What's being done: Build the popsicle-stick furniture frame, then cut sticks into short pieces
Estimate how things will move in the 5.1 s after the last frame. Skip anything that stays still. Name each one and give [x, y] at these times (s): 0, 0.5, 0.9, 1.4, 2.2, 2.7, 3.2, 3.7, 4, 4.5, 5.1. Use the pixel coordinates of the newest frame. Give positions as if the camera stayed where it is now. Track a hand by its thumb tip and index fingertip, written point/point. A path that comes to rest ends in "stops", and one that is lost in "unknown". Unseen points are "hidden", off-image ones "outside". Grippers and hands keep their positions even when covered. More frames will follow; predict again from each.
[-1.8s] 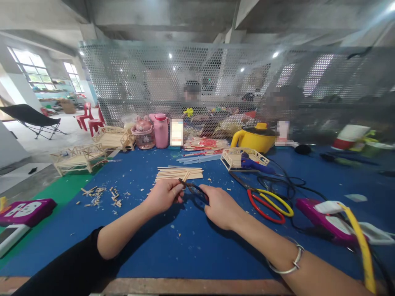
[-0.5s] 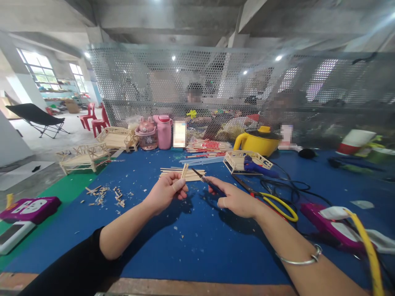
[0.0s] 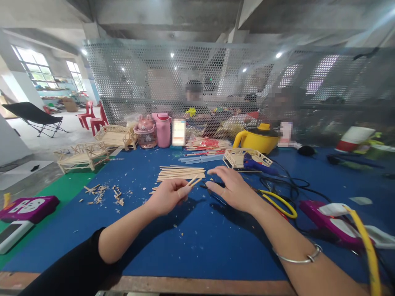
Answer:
blue-handled cutting pliers: [215, 194] [219, 184] [219, 184] [219, 184] [218, 188] [225, 191] [209, 186] [203, 185] [203, 185] [211, 183] [208, 184]
bunch of short wooden sticks: [193, 183] [201, 201] [198, 197] [196, 194] [180, 168] [176, 167] [184, 168] [188, 171] [188, 172] hidden hidden
left hand: [194, 187]/[189, 196] [200, 204]/[198, 215] [198, 201]/[197, 211] [198, 198]/[193, 206] [180, 170]/[183, 178] [181, 172]/[180, 177] [188, 175]/[190, 179] [191, 178]/[191, 188] [189, 179]/[192, 184] [184, 187]/[181, 196] [188, 187]/[186, 183]
right hand: [206, 185]/[207, 176] [200, 204]/[204, 219] [198, 199]/[201, 214] [196, 196]/[198, 201] [232, 199]/[225, 189] [242, 201]/[225, 191] [225, 205]/[199, 179] [222, 205]/[197, 179] [222, 204]/[198, 179] [225, 201]/[203, 180] [222, 204]/[200, 184]

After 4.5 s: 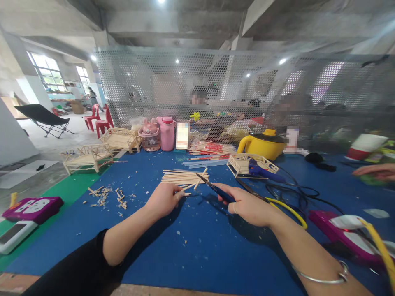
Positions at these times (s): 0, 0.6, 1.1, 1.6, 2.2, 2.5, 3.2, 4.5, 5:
blue-handled cutting pliers: [216, 189] [214, 191] [208, 196] [207, 194] [201, 196] [202, 203] [211, 210] [196, 188] [205, 182]
bunch of short wooden sticks: hidden hidden [190, 187] [190, 187] [190, 183] [189, 184] [186, 189] [176, 183] [183, 186]
thin wooden stick: [187, 194] [195, 197] [196, 196] [197, 196] hidden hidden hidden [189, 198] [193, 197]
left hand: [188, 192]/[185, 202] [192, 193]/[190, 189] [196, 187]/[195, 198] [196, 187]/[193, 199] [196, 183]/[195, 189] [194, 186]/[195, 189] [191, 187]/[194, 188] [179, 180]/[181, 181] [187, 182]/[186, 186]
right hand: [230, 209]/[208, 186] [228, 212]/[205, 190] [227, 217]/[201, 188] [220, 212]/[198, 191] [210, 212]/[192, 202] [214, 224]/[197, 216] [226, 221]/[197, 225] [201, 198]/[192, 182] [205, 193]/[199, 177]

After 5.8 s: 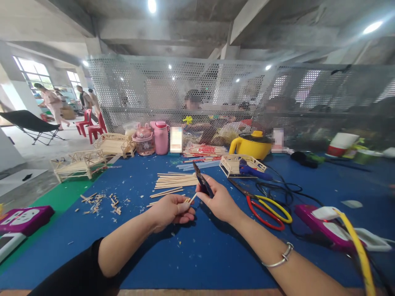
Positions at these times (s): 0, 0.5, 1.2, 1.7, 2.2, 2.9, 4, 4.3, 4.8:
blue-handled cutting pliers: [202, 180] [204, 178] [199, 194] [198, 198] [194, 195] [195, 192] [206, 200] [206, 215] [210, 202]
bunch of short wooden sticks: [188, 201] [189, 199] [178, 186] [179, 187] [180, 183] hidden [175, 191] [180, 199] [168, 182]
thin wooden stick: [193, 198] [192, 193] [182, 180] [183, 183] [184, 178] hidden hidden hidden hidden
left hand: [197, 203]/[194, 209] [193, 203]/[194, 202] [185, 188]/[185, 190] [187, 190]/[185, 194] [183, 184]/[181, 195] [184, 186]/[178, 197] [177, 186]/[182, 188] [185, 186]/[187, 197] [172, 177]/[173, 181]
right hand: [199, 192]/[194, 176] [201, 191]/[197, 173] [216, 207]/[197, 186] [209, 208]/[193, 196] [206, 207]/[192, 192] [210, 207]/[192, 187] [224, 219]/[202, 210] [228, 223]/[211, 222] [224, 216]/[203, 199]

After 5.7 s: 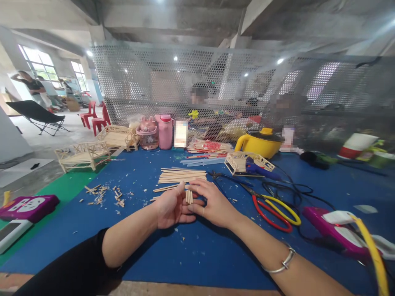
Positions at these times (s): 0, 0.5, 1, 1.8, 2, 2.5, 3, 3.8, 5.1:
bunch of short wooden sticks: [189, 197] [191, 194] [193, 193] [189, 190] [192, 189] [194, 196] [194, 202] [200, 200] [197, 199]
left hand: [186, 181]/[198, 196] [197, 191]/[202, 194] [200, 192]/[202, 198] [194, 185]/[197, 190] [198, 188]/[200, 195] [203, 197]/[203, 207] [201, 204]/[197, 179] [202, 206]/[201, 209] [201, 203]/[197, 216]
right hand: [190, 207]/[185, 188] [189, 209]/[186, 185] [190, 208]/[188, 182] [194, 201]/[191, 177] [195, 200]/[192, 177] [196, 198]/[190, 192] [194, 199]/[191, 202] [199, 195]/[199, 198] [196, 199]/[192, 199]

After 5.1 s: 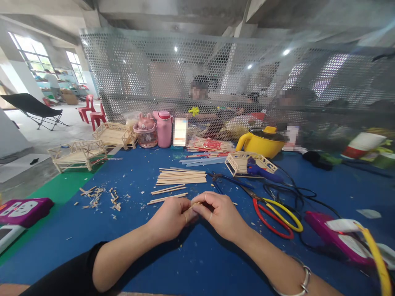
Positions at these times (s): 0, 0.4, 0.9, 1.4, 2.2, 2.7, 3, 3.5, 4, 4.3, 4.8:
red and yellow scissors: [269, 210] [269, 210] [269, 210] [269, 210] [266, 211] [250, 219] [233, 227] [226, 223] [226, 223] stops
bunch of short wooden sticks: [195, 205] [194, 202] [196, 207] [195, 206] [190, 195] [189, 196] [189, 195] [190, 194] [191, 199] stops
left hand: [200, 209]/[195, 222] [205, 204]/[202, 216] [208, 212]/[203, 224] [207, 214]/[203, 227] [198, 198]/[196, 204] [197, 199]/[197, 204] [198, 199]/[195, 207] [198, 198]/[195, 208] [200, 205]/[196, 215] [200, 206]/[198, 212] [198, 205]/[194, 215]
right hand: [194, 205]/[190, 205] [199, 200]/[195, 200] [200, 198]/[193, 200] [197, 206]/[193, 207] [279, 218]/[264, 203] unknown

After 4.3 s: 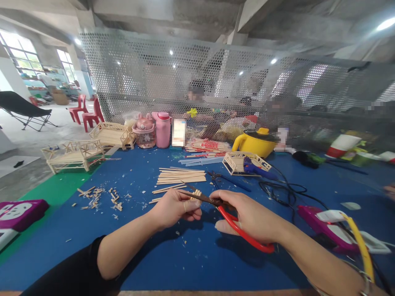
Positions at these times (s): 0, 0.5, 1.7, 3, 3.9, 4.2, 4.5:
red and yellow scissors: [231, 216] [231, 218] [228, 198] [219, 213] [218, 213] [221, 212] [222, 210]
left hand: [204, 201]/[201, 208] [203, 201]/[198, 211] [193, 191]/[189, 186] [192, 192]/[193, 195] [192, 192]/[192, 195] [192, 190]/[190, 200] [193, 187]/[189, 195]
right hand: [216, 225]/[211, 205] [214, 220]/[213, 213] [212, 198]/[211, 196] [208, 207]/[210, 209] [211, 208]/[211, 209] [213, 208]/[217, 213] [214, 206]/[216, 212]

